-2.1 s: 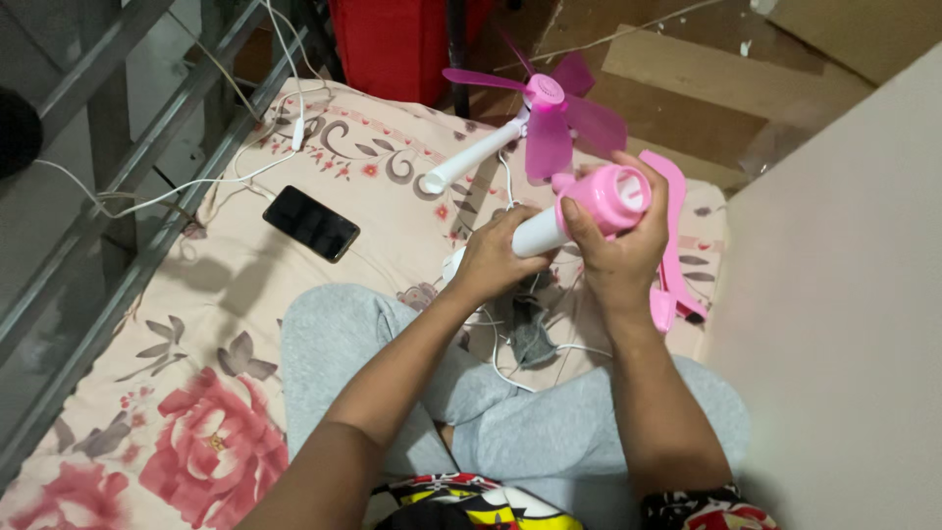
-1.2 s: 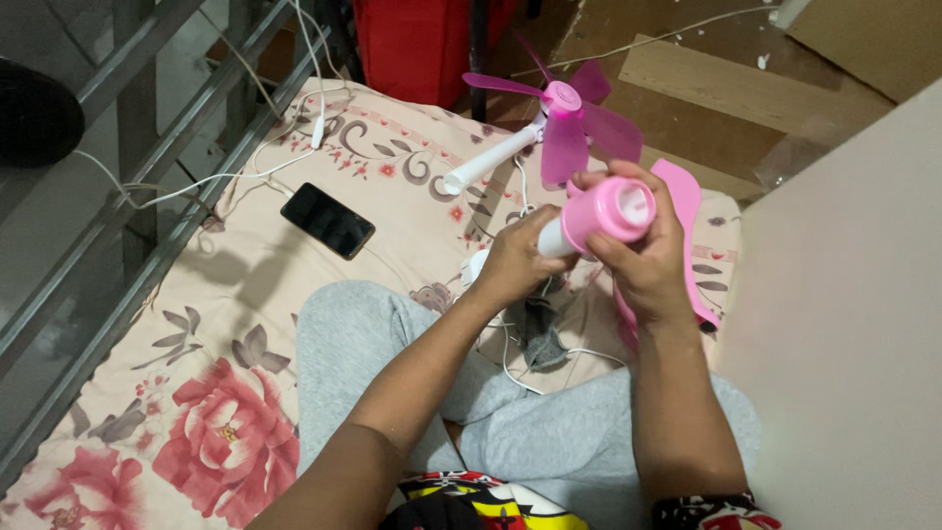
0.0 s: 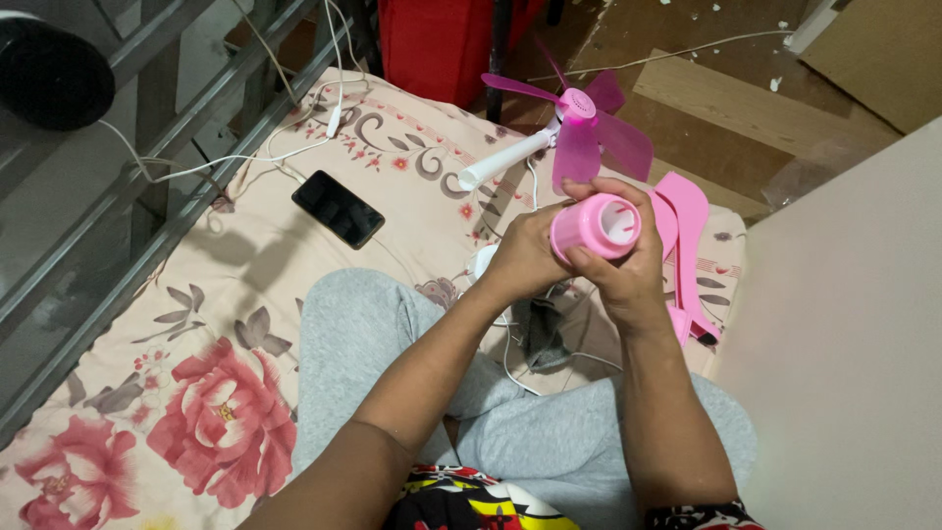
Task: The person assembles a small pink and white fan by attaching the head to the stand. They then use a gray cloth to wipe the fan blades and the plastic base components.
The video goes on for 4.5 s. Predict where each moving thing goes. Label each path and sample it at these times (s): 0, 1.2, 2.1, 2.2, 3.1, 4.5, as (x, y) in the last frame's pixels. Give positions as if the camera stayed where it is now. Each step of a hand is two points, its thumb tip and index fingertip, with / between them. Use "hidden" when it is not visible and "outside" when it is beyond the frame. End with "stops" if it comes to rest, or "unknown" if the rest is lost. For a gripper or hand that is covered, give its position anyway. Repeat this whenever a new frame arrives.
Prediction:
white fan stand pole with pink collar: (568, 237) (567, 231) (571, 234) (569, 235) (532, 232) (603, 256)
fan head with pink blades and white neck: (571, 125) (571, 125) (571, 125) (571, 125) (586, 120) (841, 66)
left hand: (594, 259)/(588, 218) (599, 258)/(590, 207) (600, 260)/(592, 214) (597, 261)/(588, 210) (562, 259)/(526, 186) (652, 284)/(615, 209)
right hand: (568, 251)/(598, 179) (577, 256)/(614, 174) (569, 245)/(617, 177) (579, 242)/(616, 185) (546, 156)/(536, 166) (782, 41)/(836, 20)

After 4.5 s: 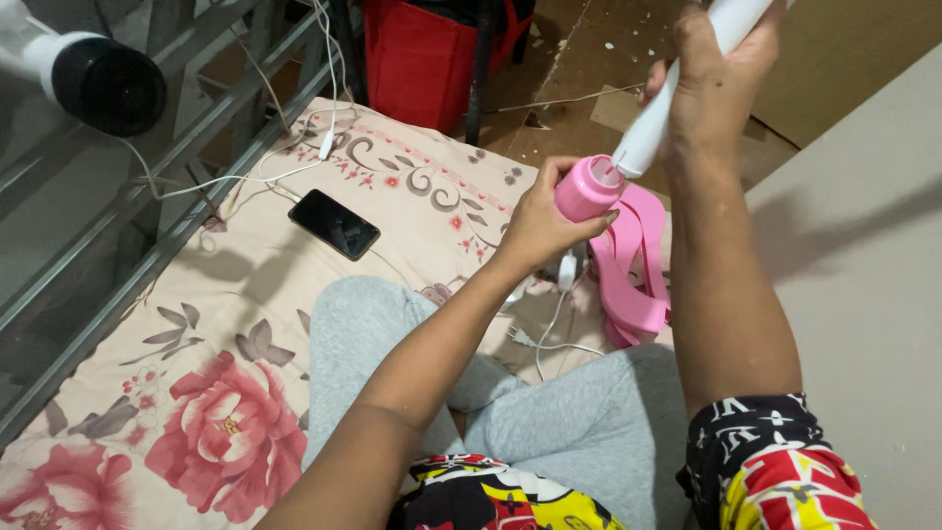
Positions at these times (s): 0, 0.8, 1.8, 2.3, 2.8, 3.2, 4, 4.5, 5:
white fan stand pole with pink collar: (574, 203) (573, 261) (571, 256) (570, 260) (570, 262) (566, 257) (566, 240) (563, 245) (557, 268)
fan head with pink blades and white neck: (729, 21) (695, 77) (633, 136) (665, 118) (652, 123) (650, 112) (661, 70) (690, 15) (680, 25)
left hand: (616, 219)/(581, 164) (643, 218)/(625, 170) (643, 211)/(625, 155) (640, 213)/(637, 181) (637, 202)/(622, 153) (633, 201)/(620, 161) (617, 155)/(620, 136) (628, 150)/(628, 137) (661, 123)/(658, 101)
right hand: (687, 7)/outside (654, 48)/(665, 78) (628, 80)/(636, 107) (632, 101)/(634, 110) (622, 104)/(626, 120) (605, 119)/(614, 117) (627, 113)/(611, 93) (555, 212)/(628, 163) (563, 209)/(600, 183)

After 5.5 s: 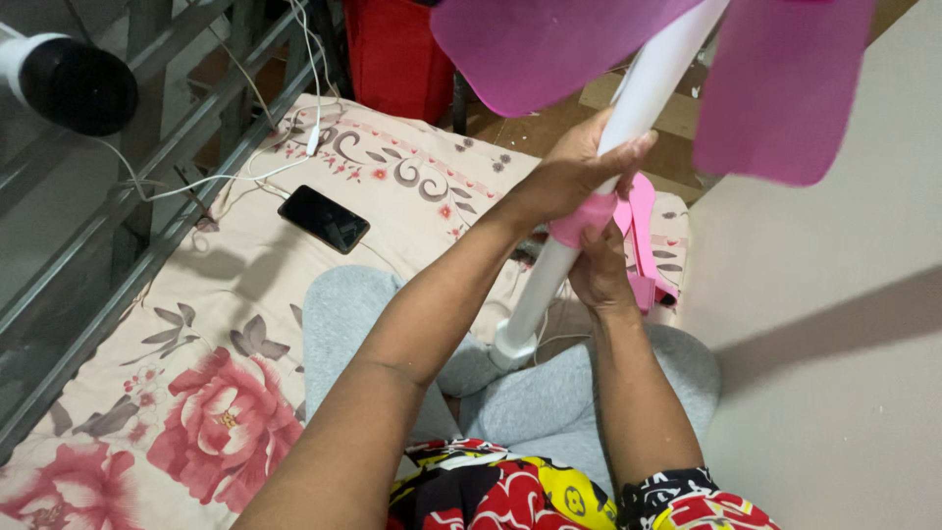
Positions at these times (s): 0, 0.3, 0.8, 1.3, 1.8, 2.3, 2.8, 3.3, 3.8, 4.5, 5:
white fan stand pole with pink collar: (553, 265) (557, 262) (553, 272) (560, 267) (554, 266) (549, 286) (549, 288) (548, 295) (545, 302) stops
fan head with pink blades and white neck: (684, 26) (690, 30) (707, 96) (735, 84) (694, 40) (694, 37) (694, 19) (650, 26) (674, 51) (648, 58) (614, 73)
left hand: (649, 145)/(653, 133) (637, 149)/(636, 128) (639, 142)/(647, 134) (633, 126)/(638, 117) (625, 61)/(631, 44) (633, 90)/(639, 72) (629, 111)/(636, 98) (620, 118)/(626, 105) (582, 165)/(585, 159) (574, 222)/(599, 229) (572, 228)/(593, 218)
right hand: (586, 225)/(573, 189) (589, 217)/(599, 181) (594, 221)/(583, 196) (576, 212)/(602, 178) (607, 202)/(577, 172) (608, 192)/(580, 171) (557, 199)/(576, 174) (614, 181)/(587, 179) (605, 159)/(607, 140) (583, 162)/(586, 148) (607, 150)/(580, 165)

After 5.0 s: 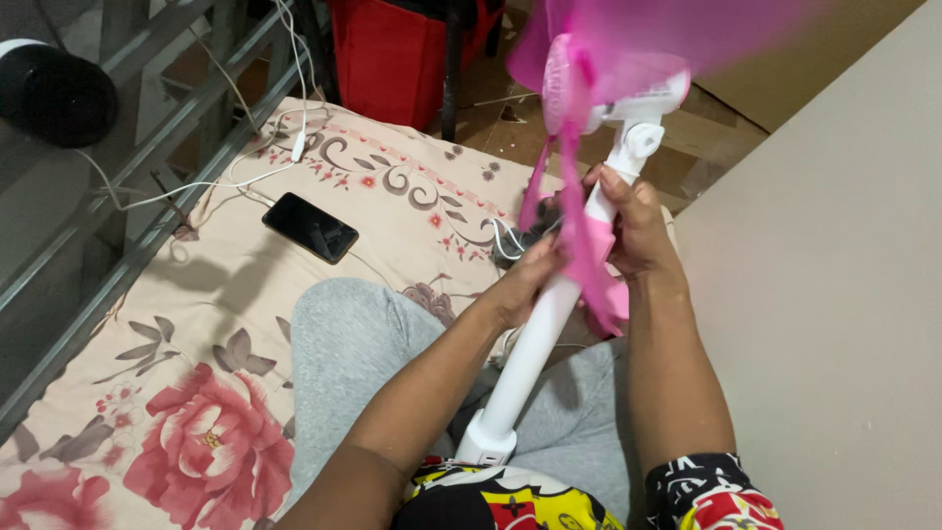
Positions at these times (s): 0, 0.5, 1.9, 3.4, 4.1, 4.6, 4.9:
fan head with pink blades and white neck: (611, 91) (580, 97) (604, 103) (584, 104) (591, 109) stops
left hand: (568, 244)/(588, 233) (603, 194)/(596, 167) (638, 179)/(631, 186) (625, 178)/(617, 188) (621, 175)/(614, 184) (619, 174)/(626, 184) (624, 180)/(633, 187)
right hand: (604, 168)/(576, 181) (616, 203)/(585, 176) (595, 275)/(559, 243) (577, 268)/(548, 249) (586, 268)/(551, 246) (595, 268)/(568, 235) (578, 268)/(573, 233)

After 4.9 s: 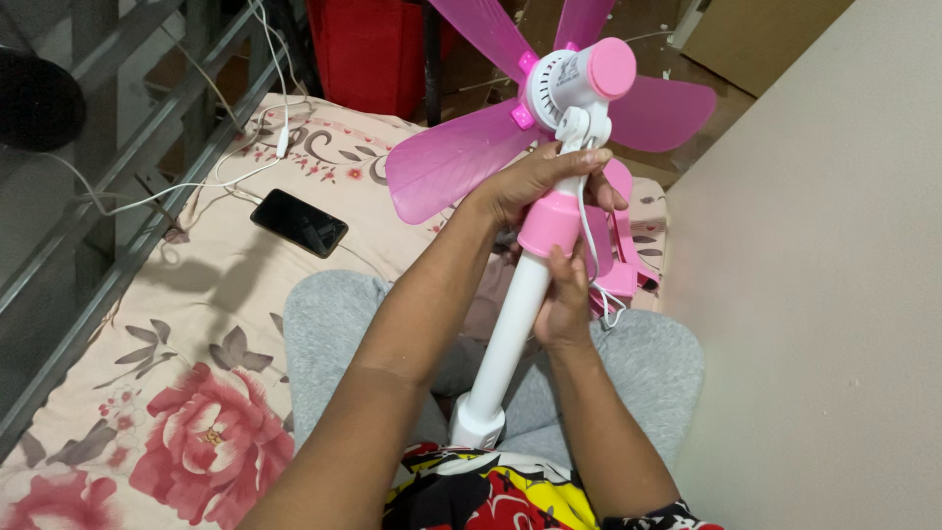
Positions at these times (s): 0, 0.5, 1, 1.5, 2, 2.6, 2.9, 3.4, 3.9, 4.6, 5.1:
right hand: (558, 248)/(553, 216) (580, 241)/(541, 216) (576, 241)/(548, 214) (579, 242)/(555, 212) (569, 243)/(562, 215) (565, 235)/(558, 212) (562, 236)/(574, 209) (579, 230)/(561, 201) (572, 233)/(565, 210) (574, 233)/(554, 214) (539, 232)/(566, 214)

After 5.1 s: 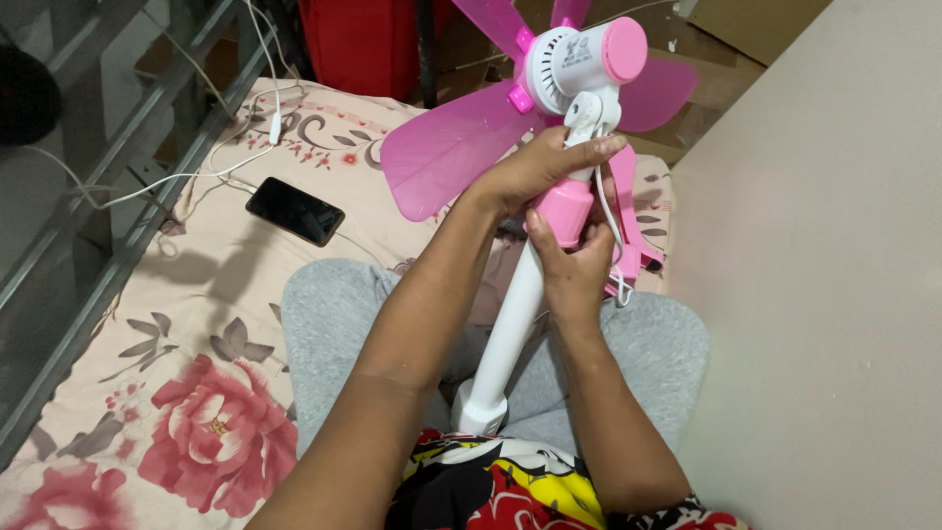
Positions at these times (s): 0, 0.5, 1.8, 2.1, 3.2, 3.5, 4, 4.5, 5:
fan head with pink blades and white neck: (568, 69) (564, 68) (562, 69) (561, 73) (564, 63) (565, 71) (564, 74) (558, 85) (561, 102)
right hand: (539, 219)/(568, 199) (569, 218)/(563, 188) (562, 213)/(564, 181) (547, 214)/(547, 196) (585, 210)/(557, 190) (549, 213)/(558, 193) (570, 210)/(564, 181) (558, 212)/(551, 188) (553, 216)/(563, 187)

